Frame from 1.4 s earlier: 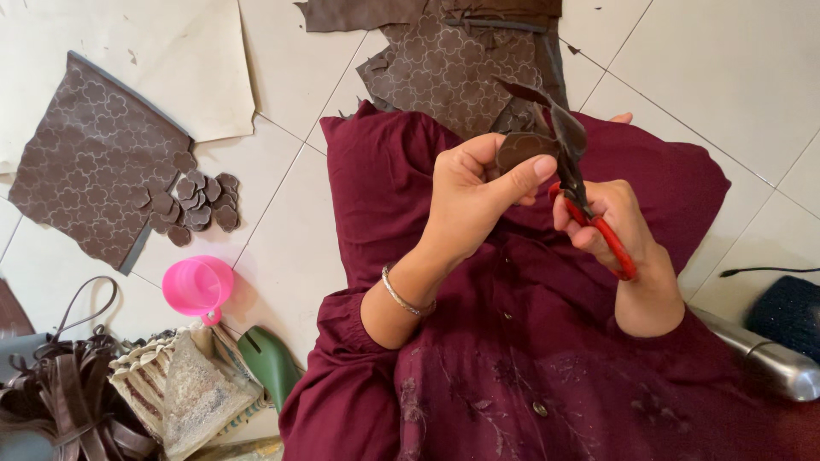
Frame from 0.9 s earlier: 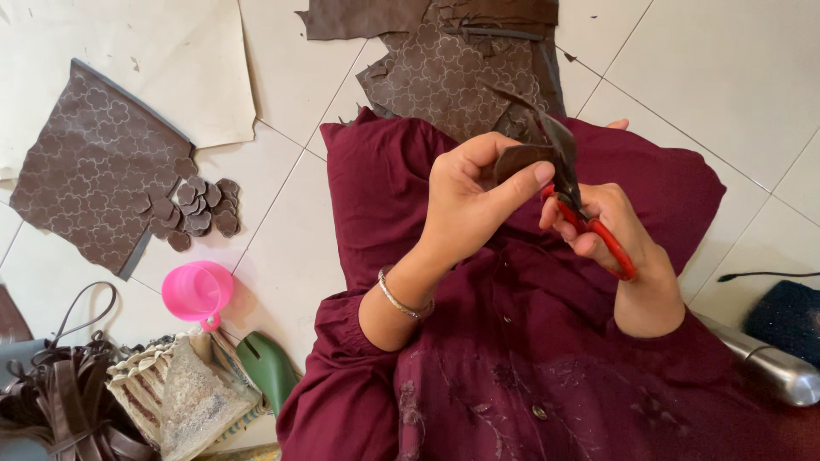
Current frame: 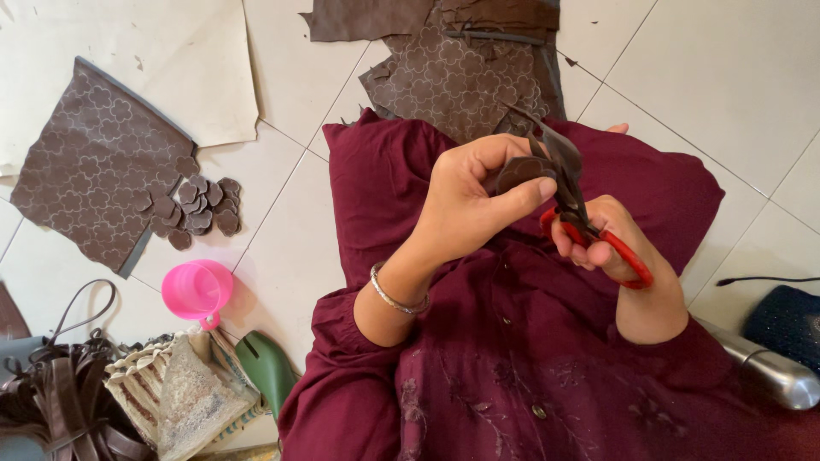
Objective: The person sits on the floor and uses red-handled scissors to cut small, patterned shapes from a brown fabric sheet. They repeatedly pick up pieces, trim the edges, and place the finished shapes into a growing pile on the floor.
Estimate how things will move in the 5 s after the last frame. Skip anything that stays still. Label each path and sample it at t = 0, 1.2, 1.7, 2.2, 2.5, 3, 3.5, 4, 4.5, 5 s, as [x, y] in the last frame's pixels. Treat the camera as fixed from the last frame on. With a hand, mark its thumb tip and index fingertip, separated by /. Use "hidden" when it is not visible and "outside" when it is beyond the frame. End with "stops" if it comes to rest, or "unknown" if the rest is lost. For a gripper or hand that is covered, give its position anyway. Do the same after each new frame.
red-handled scissors: [575, 215] [567, 214] [564, 212] [583, 185] [572, 191] [566, 196] [568, 197] stops
small brown flower-shaped cutout: [524, 173] [515, 164] [513, 160] [524, 146] [533, 154] [534, 157] [535, 159] stops
brown fabric offcut strip: [551, 141] [535, 138] [553, 142] [547, 172] hidden hidden hidden hidden hidden hidden
left hand: [545, 186]/[531, 187] [537, 182]/[517, 184] [533, 175]/[532, 170] [531, 165]/[527, 150] [537, 170]/[529, 170] [539, 172]/[527, 178] [539, 174]/[524, 185] [537, 177]/[527, 184] [547, 173]/[527, 188] [548, 173]/[536, 183]
right hand: [609, 252]/[573, 252] [591, 257]/[567, 255] [584, 250]/[560, 257] [589, 230]/[547, 197] [573, 233]/[538, 199] [580, 241]/[531, 208] [586, 242]/[535, 217] [585, 248]/[556, 235] [592, 252]/[560, 239] [592, 253]/[552, 239]

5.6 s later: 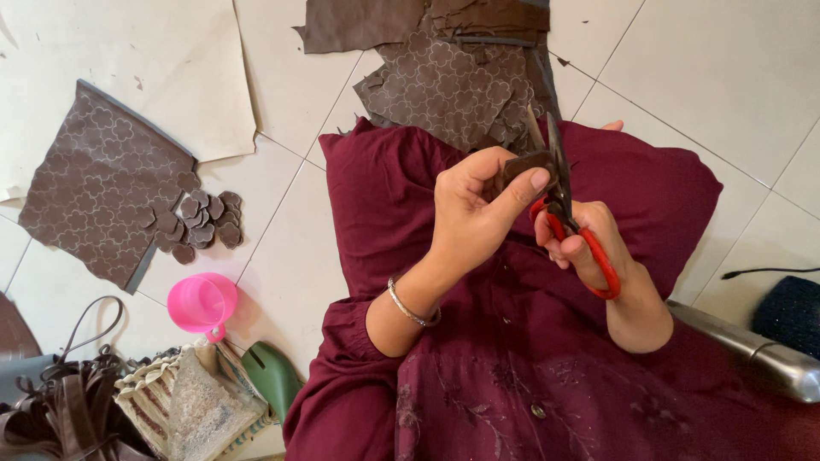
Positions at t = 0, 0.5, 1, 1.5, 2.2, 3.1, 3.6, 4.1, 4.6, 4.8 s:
red-handled scissors: [560, 199] [583, 186] [606, 163] [618, 150] [540, 194] [542, 195] [543, 197] [544, 198] [547, 199] [545, 192]
small brown flower-shaped cutout: [528, 168] [528, 166] [531, 171] [531, 170] [510, 156] [512, 158] [513, 163] [513, 162] [513, 161] [510, 154]
left hand: [540, 174]/[531, 184] [535, 172]/[534, 169] [539, 176]/[530, 172] [528, 174]/[525, 171] [511, 162]/[502, 159] [513, 164]/[502, 161] [516, 169]/[503, 165] [516, 168]/[504, 163] [516, 166]/[505, 161] [514, 163]/[504, 151]
right hand: [578, 244]/[547, 243] [576, 234]/[547, 210] [557, 197]/[554, 180] [576, 184]/[564, 162] [532, 227]/[505, 208] [560, 231]/[515, 227] [576, 242]/[508, 222] [582, 247]/[510, 224] [590, 237]/[525, 236] [586, 234]/[513, 223]

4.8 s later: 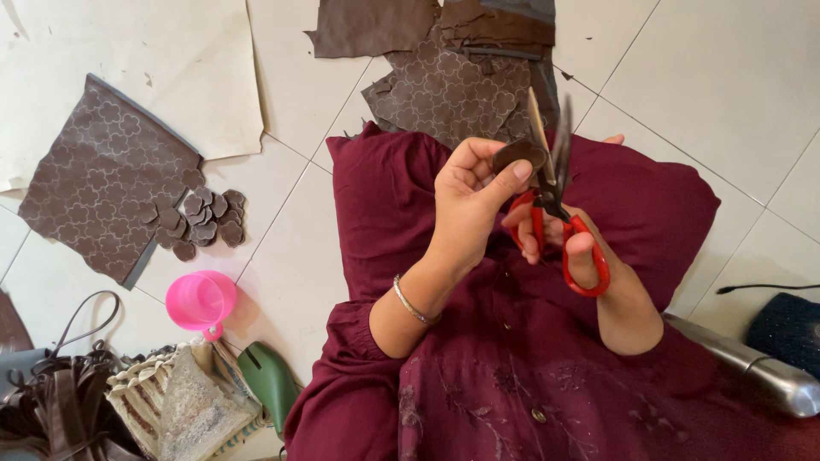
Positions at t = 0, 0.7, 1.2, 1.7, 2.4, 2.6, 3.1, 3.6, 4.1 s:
red-handled scissors: [551, 197] [603, 163] [600, 164] [628, 144] [649, 142] [642, 148] [615, 123] [548, 77] [534, 59]
small brown flower-shaped cutout: [518, 158] [536, 173] [533, 175] [423, 132] hidden hidden hidden hidden hidden
small patterned brown fabric piece: hidden [518, 124] [518, 124] [518, 124] [518, 124] [518, 124] [518, 124] [484, 88] [457, 46]
left hand: [521, 166]/[511, 155] [528, 173]/[538, 155] [537, 190]/[543, 164] [420, 148]/[425, 129] [357, 127]/[343, 101] [505, 158]/[523, 133] [515, 176]/[515, 165] [481, 101]/[487, 62] [481, 82]/[488, 62]
right hand: [592, 239]/[517, 228] [562, 194]/[554, 187] [555, 195]/[556, 191] [592, 164]/[587, 175] [620, 158]/[611, 166] [610, 162]/[604, 170] [589, 140]/[583, 150] [521, 96]/[524, 100] [512, 84]/[526, 74]

